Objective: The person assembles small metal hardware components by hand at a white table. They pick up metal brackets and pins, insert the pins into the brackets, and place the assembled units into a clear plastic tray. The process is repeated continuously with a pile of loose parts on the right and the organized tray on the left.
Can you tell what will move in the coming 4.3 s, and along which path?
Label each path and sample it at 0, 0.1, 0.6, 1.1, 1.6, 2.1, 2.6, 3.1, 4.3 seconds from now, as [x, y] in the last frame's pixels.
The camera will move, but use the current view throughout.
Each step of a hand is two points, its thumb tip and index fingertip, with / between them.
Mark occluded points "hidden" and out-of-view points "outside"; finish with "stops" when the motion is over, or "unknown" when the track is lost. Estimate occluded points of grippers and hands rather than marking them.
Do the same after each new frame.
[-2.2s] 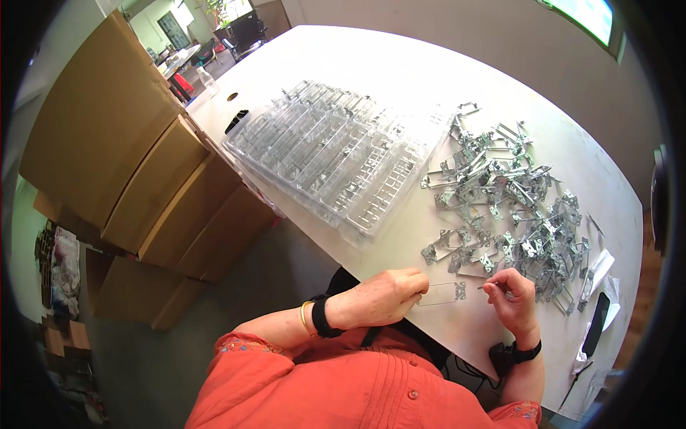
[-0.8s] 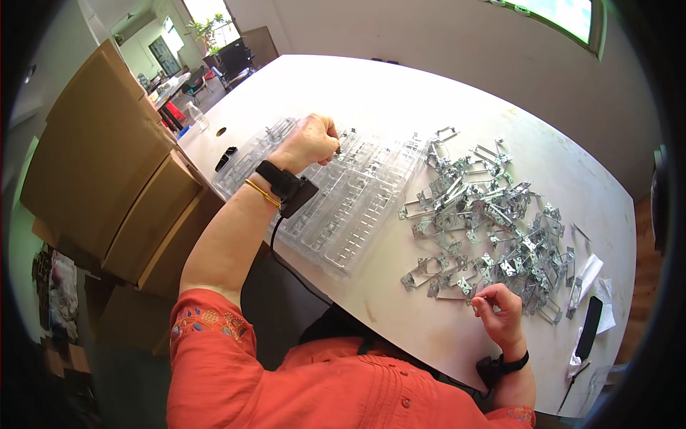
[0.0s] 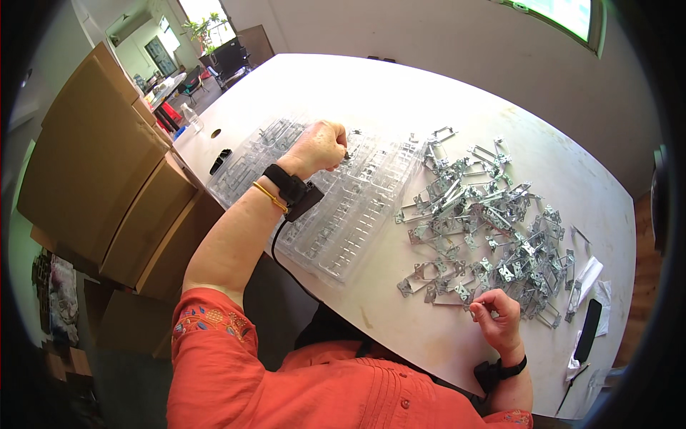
left hand: [338, 149]/[342, 153] [338, 150]/[343, 153] [334, 150]/[336, 154] [335, 153]/[338, 156] [337, 154]/[338, 154] [334, 156]/[338, 156] [336, 156]/[338, 156] [334, 162]/[331, 160] [414, 312]/[396, 316]

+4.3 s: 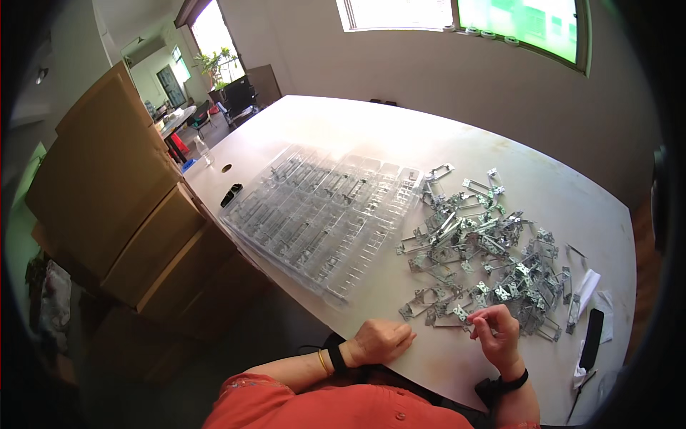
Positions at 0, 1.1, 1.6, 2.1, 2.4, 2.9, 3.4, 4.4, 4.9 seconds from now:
thin metal pin tool: [468, 320] [470, 320] [470, 319] [474, 316] [485, 306] stops
rectangular metal bracket: [469, 306] [469, 306] [469, 306] [469, 306] [469, 306] [469, 306] [473, 299] [428, 334] [423, 336]
left hand: [415, 335]/[398, 339] [406, 327]/[407, 322] [404, 325]/[413, 303] [404, 327]/[417, 303] [407, 331]/[420, 309] [436, 331]/[444, 322] [445, 318]/[459, 300] [411, 317]/[421, 313] [393, 325]/[405, 308]
right hand: [475, 320]/[480, 317] [477, 320]/[481, 317] [477, 318]/[481, 316] [481, 315]/[485, 312] [492, 306]/[498, 304] stops

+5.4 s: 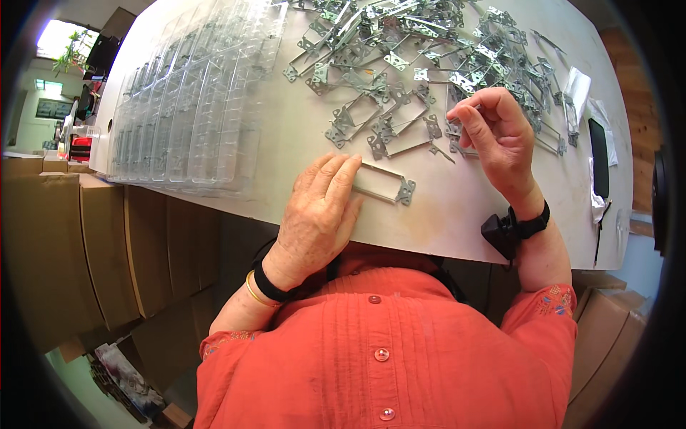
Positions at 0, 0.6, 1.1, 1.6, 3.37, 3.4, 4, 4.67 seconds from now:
thin metal pin tool: [449, 117] [448, 118] [446, 120] [444, 121] [419, 167] stops
rectangular metal bracket: [378, 183] [383, 191] [382, 205] [382, 202] [383, 188] stops
left hand: [352, 201]/[360, 157] [366, 245]/[369, 187] [356, 239]/[366, 217] [351, 203]/[354, 191] [368, 206]/[360, 174] stops
right hand: [462, 112]/[466, 108] [459, 113]/[465, 109] [457, 114]/[462, 111] [452, 117]/[459, 112] [428, 170]/[432, 159] [428, 170]/[432, 159] [426, 169]/[431, 160] [429, 163]/[431, 155]

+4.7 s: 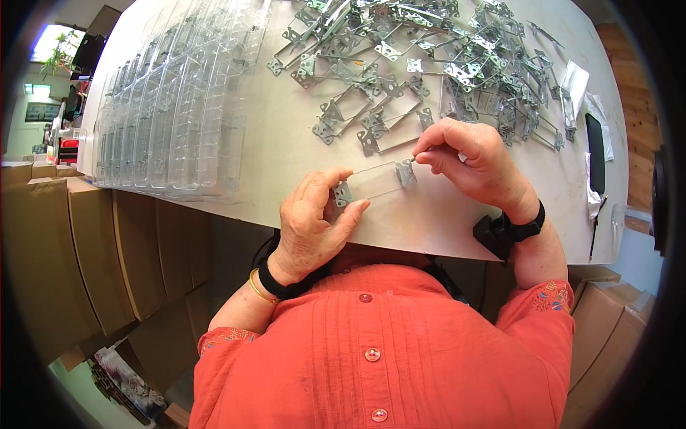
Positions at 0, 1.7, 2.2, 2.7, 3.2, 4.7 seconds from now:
thin metal pin tool: [414, 159] [413, 173] [413, 173] [412, 175] [414, 178] [409, 196]
rectangular metal bracket: [374, 183] [372, 179] [373, 179] [374, 179] [375, 187] [389, 194]
left hand: [359, 203]/[349, 170] [359, 199]/[347, 169] [359, 199]/[347, 169] [360, 198]/[349, 168] [354, 200]/[353, 168] [398, 205]/[377, 163]
right hand: [423, 159]/[425, 151] [421, 177]/[426, 166] [420, 174]/[429, 165] [420, 175]/[430, 166] [418, 178]/[426, 170] [417, 199]/[415, 190]

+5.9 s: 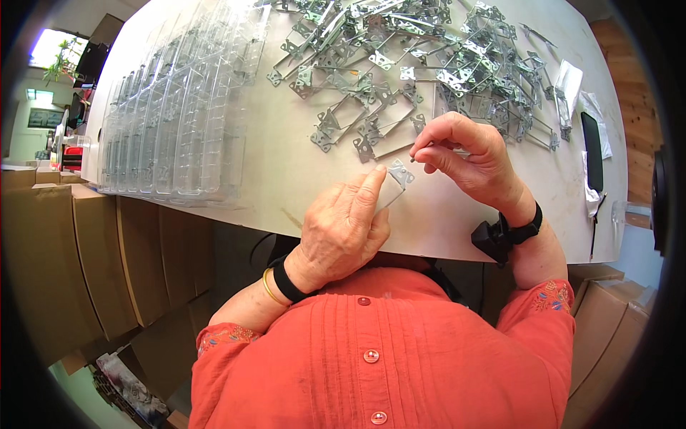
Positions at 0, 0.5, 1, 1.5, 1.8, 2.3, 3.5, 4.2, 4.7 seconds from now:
thin metal pin tool: [414, 159] [407, 164] [405, 168] [405, 170] [405, 170] [405, 166] [405, 169] [408, 179] [407, 179]
right hand: [417, 154]/[422, 145] [414, 162]/[413, 152] [413, 166]/[415, 157] [411, 170]/[417, 159] [412, 169]/[417, 160] [413, 169]/[414, 161] [412, 171]/[414, 162] [416, 176]/[418, 166] [417, 177]/[417, 168]

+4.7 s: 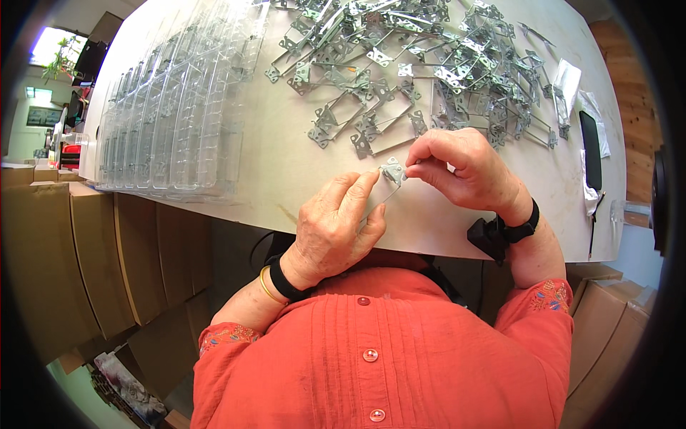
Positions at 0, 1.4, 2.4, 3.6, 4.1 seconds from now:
thin metal pin tool: [405, 176] [404, 178] [416, 181] [420, 165] [423, 161]
rectangular metal bracket: [382, 189] [381, 190] [380, 190] [345, 183] [345, 179]
left hand: [372, 206]/[375, 171] [372, 206]/[375, 171] [377, 203]/[379, 159] [342, 200]/[332, 172] [338, 196]/[325, 170]
right hand: [415, 173]/[415, 164] [411, 174]/[417, 165] [418, 170]/[420, 164] [429, 153]/[431, 151] [431, 147]/[431, 145]

